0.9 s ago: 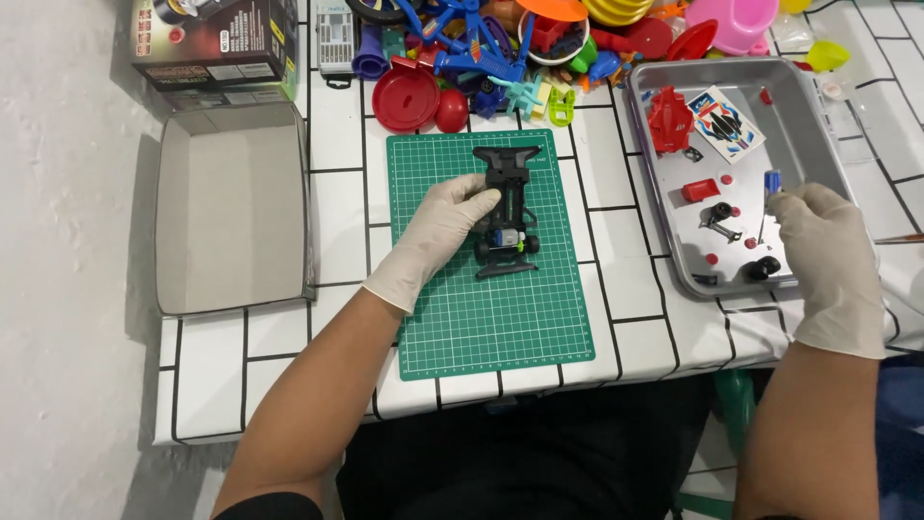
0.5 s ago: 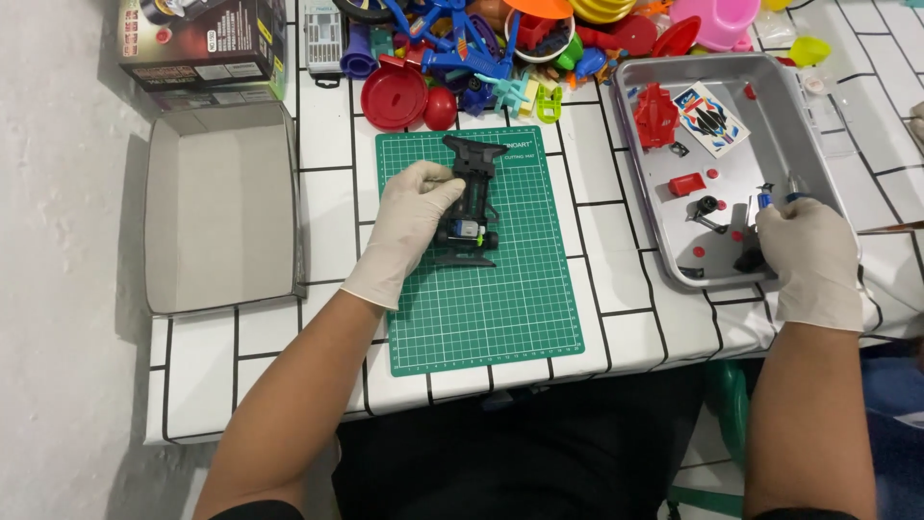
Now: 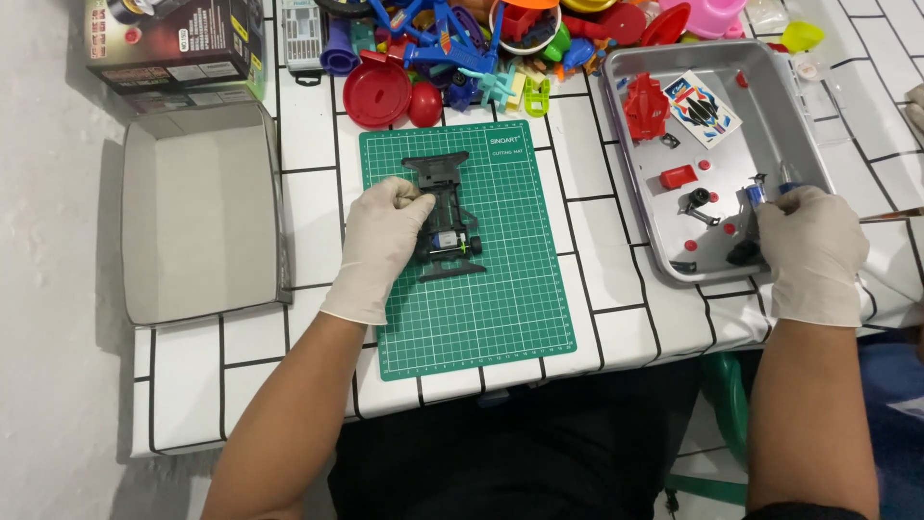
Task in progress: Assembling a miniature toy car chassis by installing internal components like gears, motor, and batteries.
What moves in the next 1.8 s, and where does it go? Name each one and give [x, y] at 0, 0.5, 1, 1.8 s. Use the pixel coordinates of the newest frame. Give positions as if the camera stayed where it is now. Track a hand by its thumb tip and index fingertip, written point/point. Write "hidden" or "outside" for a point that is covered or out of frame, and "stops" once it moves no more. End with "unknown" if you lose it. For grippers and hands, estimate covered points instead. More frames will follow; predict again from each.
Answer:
black wheel with axle: [748, 250] [748, 250] [759, 237] [726, 194]
left hand: [428, 197]/[422, 203] [430, 199]/[422, 201] [433, 199]/[422, 197] [438, 183]/[439, 165]
right hand: [765, 208]/[775, 213] [756, 206]/[754, 204] [755, 206]/[762, 216] [711, 209]/[706, 208]

